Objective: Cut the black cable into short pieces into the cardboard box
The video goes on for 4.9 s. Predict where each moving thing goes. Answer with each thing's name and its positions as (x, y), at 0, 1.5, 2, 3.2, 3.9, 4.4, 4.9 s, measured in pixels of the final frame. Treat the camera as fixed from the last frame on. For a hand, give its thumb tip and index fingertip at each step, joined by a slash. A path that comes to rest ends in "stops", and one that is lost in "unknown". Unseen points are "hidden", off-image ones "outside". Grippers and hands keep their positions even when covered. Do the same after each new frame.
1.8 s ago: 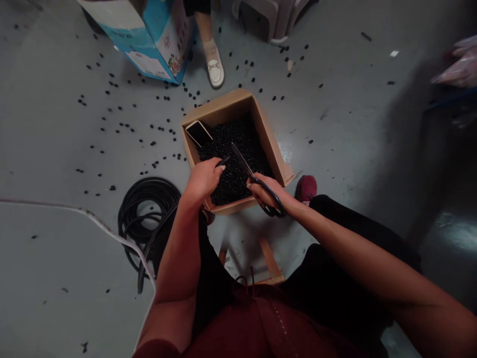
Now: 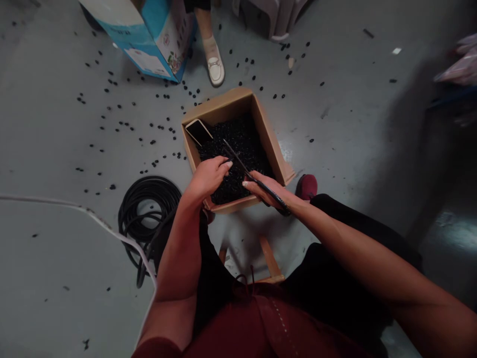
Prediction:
large black scissors: hidden (253, 179) (255, 176) (255, 177) (252, 183) (248, 189) (255, 192)
coiled black cable: (151, 190) (150, 190) (151, 189) (156, 188) (155, 188) (152, 190) (132, 214)
left hand: (229, 163)/(231, 170) (221, 167)/(217, 176) (220, 157)/(221, 159) (236, 166)/(234, 166) (234, 171)/(229, 173) (225, 171)/(221, 177) (195, 176)/(199, 168)

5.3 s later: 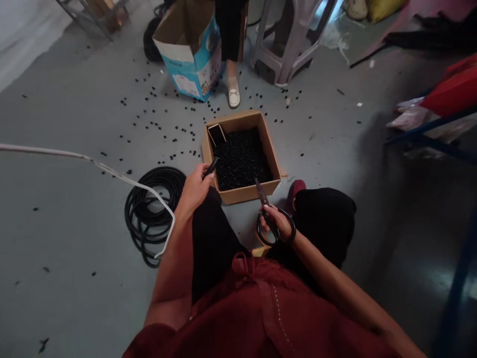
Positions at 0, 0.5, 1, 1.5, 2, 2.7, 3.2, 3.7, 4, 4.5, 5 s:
large black scissors: (266, 208) (275, 235) (263, 233) (258, 230) (256, 221) (253, 209) (249, 197) (255, 207) (259, 214) (268, 206) (265, 213)
coiled black cable: (157, 204) (140, 248) (141, 251) (139, 249) (140, 248) (140, 243) (143, 239) (141, 241) (136, 246) (134, 253) (133, 254)
left hand: (212, 174)/(212, 165) (230, 221)/(229, 208) (230, 218)/(230, 209) (237, 220)/(237, 209) (236, 219)/(240, 209) (237, 203)/(238, 196) (236, 190)/(235, 186) (235, 189)/(237, 184) (235, 208)/(238, 191) (237, 230)/(238, 217) (238, 227)/(241, 216)
right hand: (264, 206)/(262, 211) (273, 237)/(268, 235) (258, 244)/(258, 230) (253, 242)/(254, 228) unknown

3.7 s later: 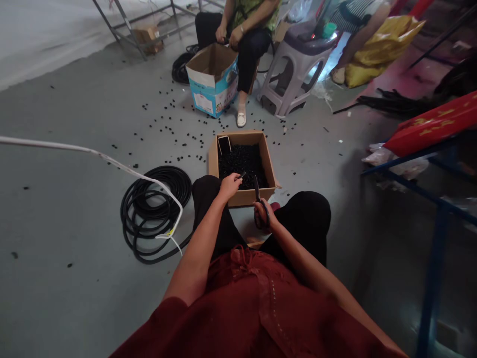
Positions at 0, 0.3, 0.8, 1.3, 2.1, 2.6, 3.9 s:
large black scissors: (256, 197) (259, 201) (268, 192) (265, 198) (260, 208) (255, 203) (251, 200)
coiled black cable: (155, 211) (154, 210) (149, 218) (152, 213) (157, 209) stops
left hand: (241, 180)/(242, 177) (241, 192)/(244, 180) (241, 209)/(242, 200) (243, 203)/(246, 196) (241, 187)/(242, 183) (242, 189)/(243, 186) (240, 188)/(240, 189)

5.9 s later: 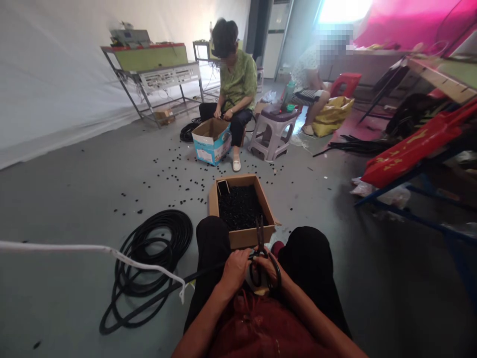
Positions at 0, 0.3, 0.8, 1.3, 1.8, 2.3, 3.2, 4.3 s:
large black scissors: (262, 253) (264, 252) (267, 245) (264, 245) (259, 256) (254, 252) (251, 238) (258, 254)
left hand: (249, 261)/(251, 253) (249, 264)/(253, 253) (239, 260)/(242, 250) (238, 243)/(236, 237) (237, 239)/(235, 233) (239, 240)/(237, 234) (239, 229)/(236, 227) (237, 229)/(236, 224)
right hand: (253, 257)/(255, 251) (255, 256)/(256, 250) (258, 249)/(261, 243) (257, 251)/(258, 246) (254, 266)/(254, 258) (248, 259)/(249, 255) (250, 244)/(249, 243) (254, 259)/(253, 258)

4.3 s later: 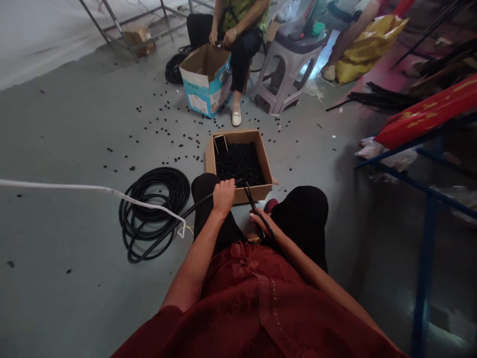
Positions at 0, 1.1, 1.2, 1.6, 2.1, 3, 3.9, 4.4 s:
large black scissors: (255, 210) (253, 211) (253, 211) (252, 210) (252, 208) (250, 203) (250, 198) (257, 208)
right hand: (250, 215)/(250, 214) (249, 216)/(248, 214) (249, 216)/(248, 214) (248, 216)/(247, 213) (247, 213)/(246, 211) (246, 208)/(249, 210) (247, 202)/(248, 202) (254, 213)/(256, 215)

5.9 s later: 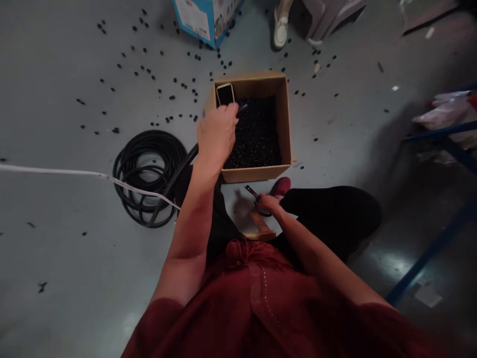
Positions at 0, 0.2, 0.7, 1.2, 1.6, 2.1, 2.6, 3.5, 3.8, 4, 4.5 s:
large black scissors: (256, 197) (257, 193) (254, 189) (254, 190) (254, 191) (250, 189) (269, 146) (289, 88) (296, 88) (294, 85) (297, 79)
coiled black cable: (149, 180) (157, 166) (165, 150) (164, 149) (163, 148) (155, 146) (150, 153) (158, 157) (157, 156) (156, 141) (162, 139)
left hand: (235, 120)/(236, 116) (247, 103)/(253, 100) (245, 103)/(250, 105) (246, 103)/(251, 104) (246, 103)/(254, 105) (235, 93)/(240, 88) (230, 87)/(234, 80) (267, 107)/(270, 112) (273, 104)/(276, 109) (269, 104)/(277, 95) (262, 99)/(264, 102)
right hand: (256, 203)/(262, 199) (255, 199)/(262, 195) (256, 193)/(260, 190) (257, 193)/(260, 191) (258, 192)/(260, 192) (253, 193)/(256, 189) (267, 155)/(269, 146) (276, 98)/(283, 92) (280, 97)/(292, 88) (279, 93)/(290, 85) (283, 86)/(292, 80)

